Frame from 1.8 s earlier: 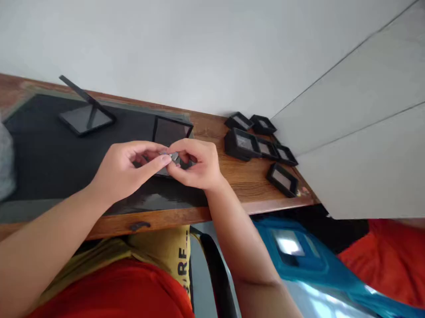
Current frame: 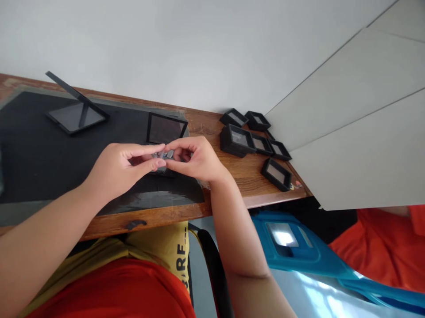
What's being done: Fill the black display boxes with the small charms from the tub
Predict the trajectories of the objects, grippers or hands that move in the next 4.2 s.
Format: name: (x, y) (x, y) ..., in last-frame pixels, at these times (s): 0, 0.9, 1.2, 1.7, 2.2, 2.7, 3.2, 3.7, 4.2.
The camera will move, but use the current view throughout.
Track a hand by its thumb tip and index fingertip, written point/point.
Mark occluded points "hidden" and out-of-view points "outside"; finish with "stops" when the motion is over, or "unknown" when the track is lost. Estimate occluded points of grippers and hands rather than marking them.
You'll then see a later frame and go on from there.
left hand: (164, 160)/(163, 148) (142, 131)/(138, 122) (135, 127)/(137, 124) (135, 129)/(136, 127) (141, 137)/(139, 132) (137, 140)/(140, 139) (142, 144)/(143, 145) (141, 144)/(144, 145) (155, 157)/(140, 136)
right hand: (160, 163)/(160, 155) (170, 161)/(167, 153) (169, 168)/(165, 160) (170, 165)/(172, 159) (166, 166)/(168, 165) (172, 168)/(175, 164) (169, 166)/(172, 162) (167, 166)/(171, 162) (192, 116)/(194, 115)

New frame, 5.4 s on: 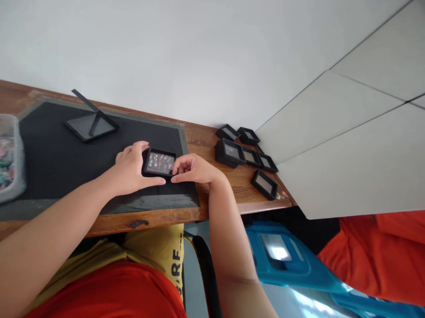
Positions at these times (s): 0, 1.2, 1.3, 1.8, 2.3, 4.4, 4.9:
black hinged display box: (231, 151) (231, 151) (231, 151) (231, 151) (231, 151) (234, 148) (223, 133)
right hand: (170, 183)/(175, 176) (171, 184)/(175, 177) (171, 184)/(176, 177) (171, 184)/(176, 177) (172, 167)/(180, 164) (220, 146)/(257, 147) (219, 134)/(237, 128)

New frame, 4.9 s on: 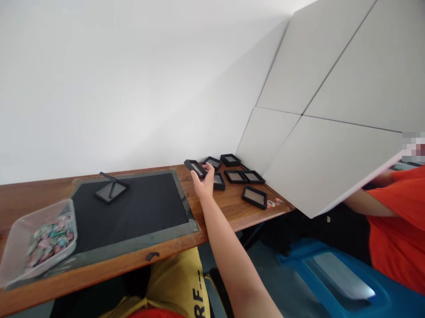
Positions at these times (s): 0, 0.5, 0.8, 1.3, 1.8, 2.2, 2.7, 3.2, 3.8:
black hinged display box: (196, 169) (184, 179) (185, 184) (183, 180) (169, 181) (167, 184) (164, 185) stops
right hand: (193, 171)/(205, 162) (194, 167)/(180, 174) (193, 168)/(177, 178) (189, 168)/(188, 181) (159, 191)/(170, 189) (162, 188)/(168, 190) (165, 191)/(165, 190) (163, 195)/(166, 195) (162, 195)/(167, 195)

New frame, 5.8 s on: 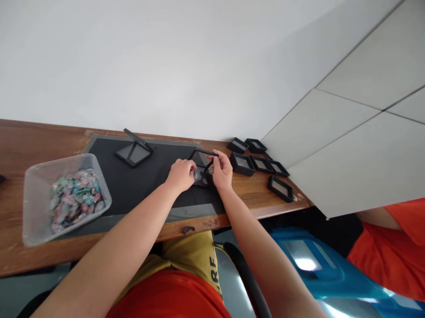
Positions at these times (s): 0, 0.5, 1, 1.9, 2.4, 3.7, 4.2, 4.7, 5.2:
black hinged display box: (203, 168) (201, 162) (199, 160) (201, 159) hidden (200, 168) stops
strip of small pinkish charms: hidden hidden hidden (73, 181) (160, 145) (197, 165) (195, 165) (197, 170) (199, 170)
right hand: (214, 156)/(211, 151) (211, 146)/(206, 142) (98, 187)/(81, 188) (73, 178)/(71, 185) (157, 144)/(151, 142) (195, 166)/(193, 161) (198, 165)/(196, 163) (198, 170)/(197, 168) (200, 171)/(199, 168)

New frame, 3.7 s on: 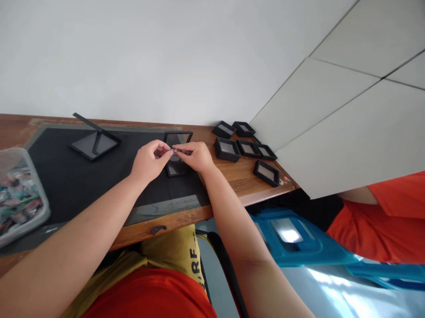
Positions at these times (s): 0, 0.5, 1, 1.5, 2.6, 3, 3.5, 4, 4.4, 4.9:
strip of small pinkish charms: (174, 151) (172, 151) (174, 156) (176, 156) (176, 159) stops
left hand: (172, 151)/(170, 152) (170, 154)/(167, 153) (173, 156)/(170, 154) (173, 156)/(170, 154) (171, 160)/(172, 160) (172, 158)/(171, 158) (172, 160)/(173, 159) (171, 161)/(176, 165) (173, 163)/(176, 164) (169, 160)/(167, 158)
right hand: (173, 152)/(171, 147) (176, 151)/(175, 149) (177, 157)/(176, 155) (179, 158)/(178, 154) (183, 158)/(177, 156) (187, 158)/(179, 159) (186, 162)/(180, 160) (183, 165)/(179, 161) (183, 159)/(179, 159) (187, 157)/(182, 157)

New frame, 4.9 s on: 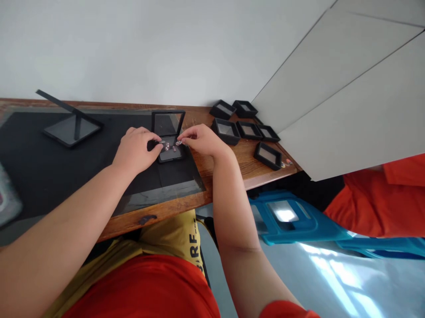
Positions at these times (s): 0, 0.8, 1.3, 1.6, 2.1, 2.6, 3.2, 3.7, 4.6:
left hand: (161, 144)/(160, 142) (164, 146)/(163, 148) (159, 146)/(164, 146) (159, 143)/(164, 141) (163, 140)/(168, 138) (166, 139)/(168, 135) (166, 135)/(164, 136) (163, 134)/(158, 130) (164, 138)/(161, 135)
right hand: (182, 141)/(176, 141) (175, 146)/(178, 148) (174, 151)/(177, 149) (174, 143)/(172, 139) (169, 143)/(167, 143) (166, 146)/(167, 143) (162, 141)/(164, 140) (161, 142)/(161, 132) (171, 141)/(172, 134)

